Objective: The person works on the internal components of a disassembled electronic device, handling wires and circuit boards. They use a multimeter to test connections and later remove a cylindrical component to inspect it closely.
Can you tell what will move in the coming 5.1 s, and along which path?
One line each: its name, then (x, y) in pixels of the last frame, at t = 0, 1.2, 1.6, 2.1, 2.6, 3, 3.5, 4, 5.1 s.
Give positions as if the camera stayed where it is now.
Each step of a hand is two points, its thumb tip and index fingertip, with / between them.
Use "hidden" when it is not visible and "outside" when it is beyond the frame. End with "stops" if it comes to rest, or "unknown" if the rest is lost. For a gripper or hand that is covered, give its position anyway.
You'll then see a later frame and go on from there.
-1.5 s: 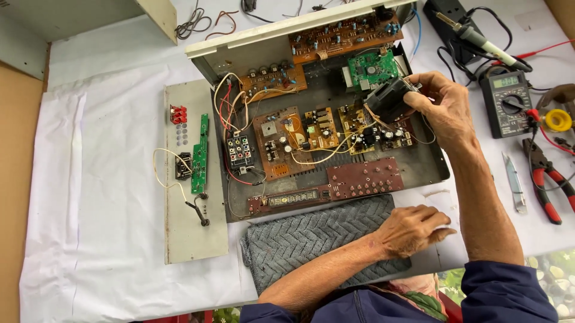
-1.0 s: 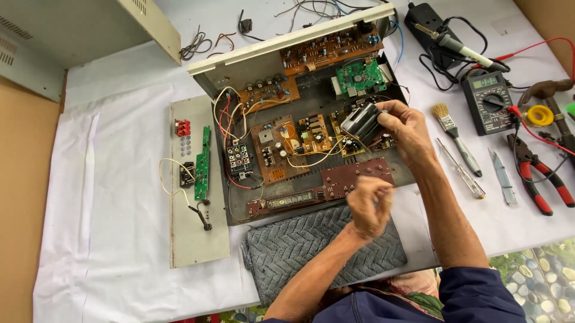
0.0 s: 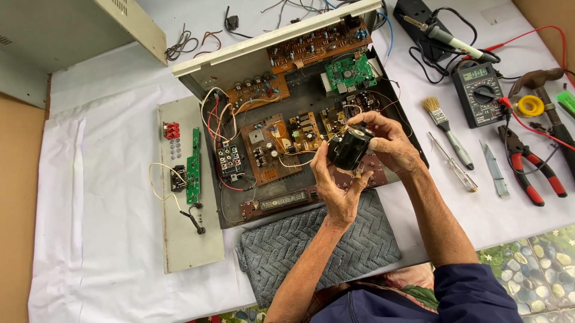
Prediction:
black cylindrical transformer on a board fragment: (349, 148) (355, 147) (352, 148) (350, 148) (356, 150) (357, 152) (352, 157) (348, 163) (347, 165)
left hand: (372, 169)/(324, 143) (356, 172)/(345, 138) (330, 174)/(334, 157) (327, 170)/(333, 147) (364, 183)/(337, 133) (373, 184)/(336, 135) (365, 173)/(336, 134) (362, 170)/(336, 139) (362, 175)/(334, 147)
right hand: (364, 145)/(349, 121) (376, 142)/(365, 124) (375, 141)/(365, 121) (369, 144)/(362, 120) (376, 148)/(359, 129) (376, 152)/(358, 128) (357, 176)/(353, 142) (353, 180)/(347, 156) (352, 183)/(344, 132)

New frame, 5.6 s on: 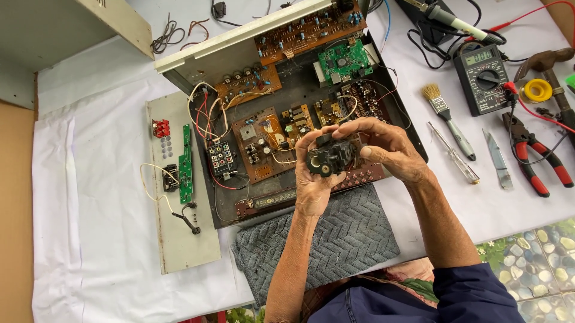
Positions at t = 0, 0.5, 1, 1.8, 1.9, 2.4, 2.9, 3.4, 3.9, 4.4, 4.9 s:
black cylindrical transformer on a board fragment: (332, 156) (328, 155) (330, 157) (331, 161) (330, 162) (330, 154) (329, 148) (324, 148) stops
left hand: (349, 173)/(318, 130) (337, 174)/(318, 126) (337, 175)/(326, 125) (330, 177)/(331, 131) (328, 177)/(332, 132) (333, 174)/(329, 130) (338, 161)/(321, 131) (344, 161)/(315, 138) (347, 155)/(316, 140) stops
right hand: (356, 154)/(338, 130) (355, 152)/(339, 134) (357, 156)/(345, 141) (361, 170)/(355, 161) (360, 171)/(356, 161) (362, 155)/(358, 152) (359, 136)/(354, 137) (354, 136)/(347, 131) (342, 146)/(343, 136) (340, 138)/(341, 138) (343, 133)/(346, 134)

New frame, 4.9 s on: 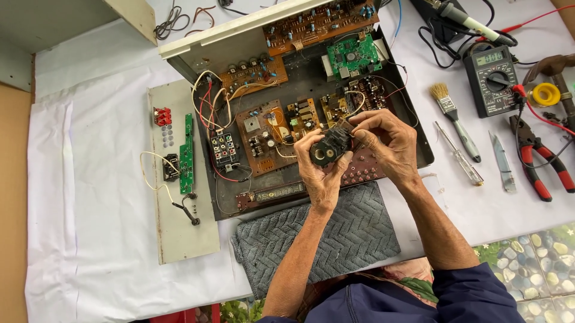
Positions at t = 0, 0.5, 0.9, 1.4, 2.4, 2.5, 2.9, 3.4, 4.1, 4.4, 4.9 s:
black cylindrical transformer on a board fragment: (331, 146) (336, 150) (339, 149) (338, 144) (356, 140) (355, 139) (344, 133) (334, 133) (342, 139) (346, 142) (345, 138)
flat steel knife blade: (503, 164) (503, 164) (503, 164) (503, 164) (503, 164) (503, 164) (503, 164) (503, 164) (503, 164) (500, 148) (498, 155)
left hand: (351, 150)/(323, 137) (355, 153)/(329, 141) (355, 153)/(332, 142) (359, 153)/(330, 132) (355, 153)/(361, 131) (352, 154)/(356, 129) (346, 158)/(339, 136) (331, 159)/(316, 140) (340, 163)/(327, 124) (348, 165)/(328, 125) (345, 166)/(322, 128)
right hand: (352, 129)/(354, 131) (352, 129)/(352, 133) (356, 125)/(356, 132) (358, 131)/(362, 136) (366, 138)/(370, 141) (367, 137)/(371, 139) (356, 136)/(359, 138) (353, 140)/(355, 140) (529, 133)/(530, 131) (494, 161)/(502, 154) (499, 163)/(504, 160)

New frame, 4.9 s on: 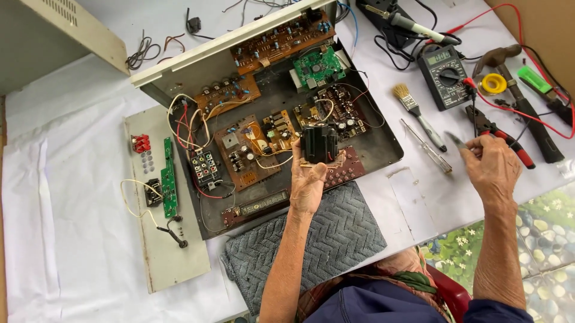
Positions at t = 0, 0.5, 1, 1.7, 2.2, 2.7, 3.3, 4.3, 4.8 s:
black cylindrical transformer on a board fragment: (319, 144) (310, 144) (296, 141) (298, 141) (298, 142) (299, 141) (299, 142) stops
flat steel knife blade: (462, 144) (366, 155) (320, 157) (318, 159) stops
left hand: (322, 171)/(298, 137) (310, 170)/(289, 140) (298, 165)/(280, 145) (302, 162)/(285, 142) (305, 159)/(287, 137) (301, 160)/(290, 142) (304, 159)/(292, 140) (304, 160)/(290, 139) (299, 163)/(292, 144)
right hand: (464, 152)/(468, 148) (380, 163)/(370, 153) (327, 161)/(316, 146) (325, 164)/(315, 150) (323, 163)/(318, 150) (323, 165)/(317, 154) (322, 164)/(316, 154) (323, 163)/(317, 148) (327, 166)/(317, 150)

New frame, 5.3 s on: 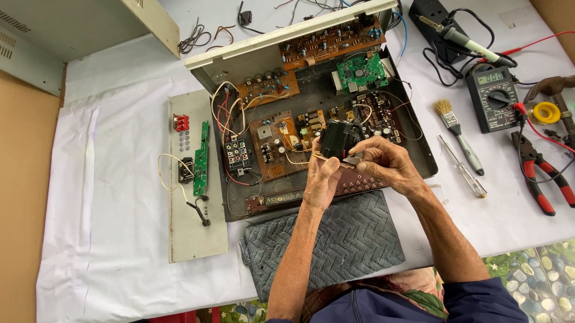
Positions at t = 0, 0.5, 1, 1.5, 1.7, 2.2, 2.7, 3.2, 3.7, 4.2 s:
left hand: (336, 159)/(331, 138) (341, 156)/(332, 135) (339, 158)/(329, 133) (341, 157)/(323, 128) (338, 155)/(323, 128) (345, 159)/(323, 123) (338, 156)/(321, 126) (339, 155)/(314, 127) stops
right hand: (358, 165)/(352, 149) (357, 163)/(354, 147) (356, 164)/(352, 148) (359, 161)/(352, 146) (362, 160)/(355, 144) (359, 160)/(352, 144) (360, 156)/(353, 145) (363, 153)/(355, 143) (359, 158)/(352, 144) (357, 159)/(352, 141)

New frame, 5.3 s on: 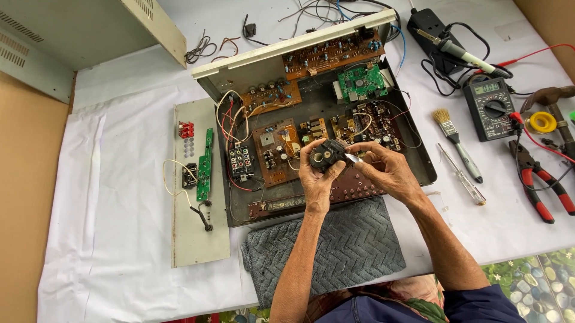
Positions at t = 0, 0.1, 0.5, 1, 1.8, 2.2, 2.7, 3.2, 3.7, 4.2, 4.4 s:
black cylindrical transformer on a board fragment: (327, 155) (327, 156) (327, 156) (325, 157) (328, 157) (332, 159) (339, 164) (341, 164) (351, 167) (340, 160) (336, 160)
left hand: (344, 162)/(323, 141) (343, 161)/(322, 141) (343, 161)/(322, 142) (346, 161)/(324, 142) (349, 163)/(326, 138) (353, 165)/(330, 142) (360, 168)/(336, 146) (360, 169)/(337, 146) (369, 172)/(348, 147) (360, 169)/(339, 143) (356, 171)/(336, 144)
right hand: (358, 163)/(350, 147) (356, 164)/(349, 148) (357, 162)/(352, 149) (355, 163)/(349, 148) (354, 161)/(349, 149) (353, 159)/(350, 149) (355, 158)/(350, 148) (354, 158)/(350, 150) (359, 154)/(356, 150) (356, 157)/(356, 156) (357, 159)/(357, 157)

